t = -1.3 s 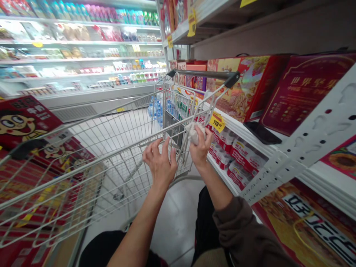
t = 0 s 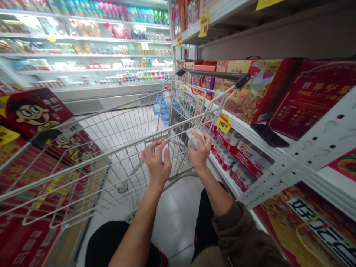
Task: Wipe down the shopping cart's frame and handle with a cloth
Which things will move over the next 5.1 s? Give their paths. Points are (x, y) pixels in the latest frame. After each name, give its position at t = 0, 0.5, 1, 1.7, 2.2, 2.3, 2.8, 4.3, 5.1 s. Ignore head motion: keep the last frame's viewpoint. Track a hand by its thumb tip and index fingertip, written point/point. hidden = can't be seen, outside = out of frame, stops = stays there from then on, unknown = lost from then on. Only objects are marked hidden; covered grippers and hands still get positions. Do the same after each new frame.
crumpled white cloth: (195, 139) (186, 139) (185, 138) (193, 138) (187, 139) (180, 141) (177, 145) (174, 145) (148, 158)
left hand: (165, 149)/(165, 142) (150, 156)/(150, 147) (152, 156)/(150, 146) (140, 161)/(135, 152) (141, 162)/(138, 152) (142, 162)/(137, 152) (143, 164)/(138, 152) (121, 175)/(112, 165) (126, 175)/(116, 164)
right hand: (196, 142)/(192, 132) (189, 142)/(183, 132) (192, 140)/(187, 129) (194, 140)/(193, 130) (185, 144)/(182, 134) (184, 144)/(180, 133) (177, 148)/(174, 138) (174, 148)/(172, 138) (156, 157)/(147, 152)

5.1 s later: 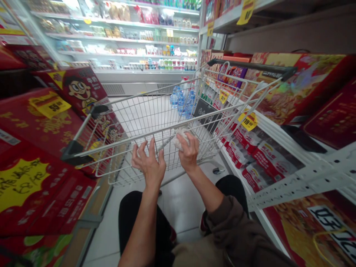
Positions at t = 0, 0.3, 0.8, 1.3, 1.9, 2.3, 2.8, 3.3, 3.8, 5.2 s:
crumpled white cloth: (181, 139) (186, 140) (193, 136) (181, 142) (187, 141) (177, 144) (163, 149) (165, 147) (181, 142) (144, 159)
left hand: (161, 151)/(153, 140) (163, 151)/(157, 139) (155, 153)/(148, 143) (157, 153)/(150, 143) (148, 155)/(140, 147) (145, 155)/(138, 146) (146, 157)/(139, 145) (143, 160)/(140, 146) (131, 162)/(127, 151) (140, 163)/(135, 150)
right hand: (187, 140)/(181, 134) (189, 139)/(184, 133) (191, 139)/(188, 132) (184, 142)/(178, 139) (187, 142)/(183, 138) (177, 144)/(173, 139) (169, 147)/(162, 144) (165, 148)/(160, 145) (180, 144)/(175, 139) (149, 156)/(143, 153)

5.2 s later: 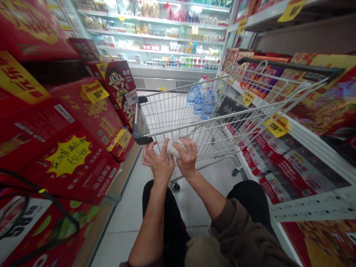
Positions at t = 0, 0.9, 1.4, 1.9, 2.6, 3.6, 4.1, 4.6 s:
crumpled white cloth: (177, 148) (180, 142) (161, 155) (160, 153) (155, 159) (148, 156) (145, 164) (162, 165)
left hand: (170, 152)/(167, 139) (151, 153)/(143, 147) (155, 156)/(148, 146) (153, 156)/(147, 146) (129, 133)/(143, 138) (127, 132)/(143, 139) (125, 137)/(143, 141) (128, 142)/(143, 136)
right hand: (181, 146)/(176, 143) (181, 147)/(174, 141) (163, 152)/(157, 150) (156, 152)/(151, 151) (151, 158)/(148, 158) (144, 161)/(141, 159) (137, 168)/(134, 165) (163, 164)/(157, 162)

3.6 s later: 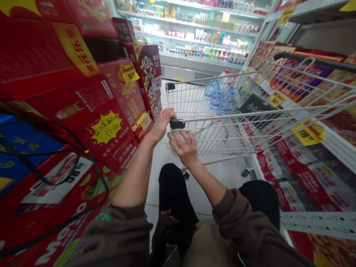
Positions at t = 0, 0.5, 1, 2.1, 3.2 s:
crumpled white cloth: (176, 139) (171, 145) (188, 149) (199, 138) (201, 145)
left hand: (168, 112)/(175, 122) (166, 116)/(176, 123) (168, 121)/(177, 118) (199, 138)/(200, 127) (205, 134)/(200, 127)
right hand: (172, 143)/(170, 140) (164, 148)/(162, 144) (189, 148)/(184, 145) (190, 143)/(188, 141) (196, 147)/(194, 146)

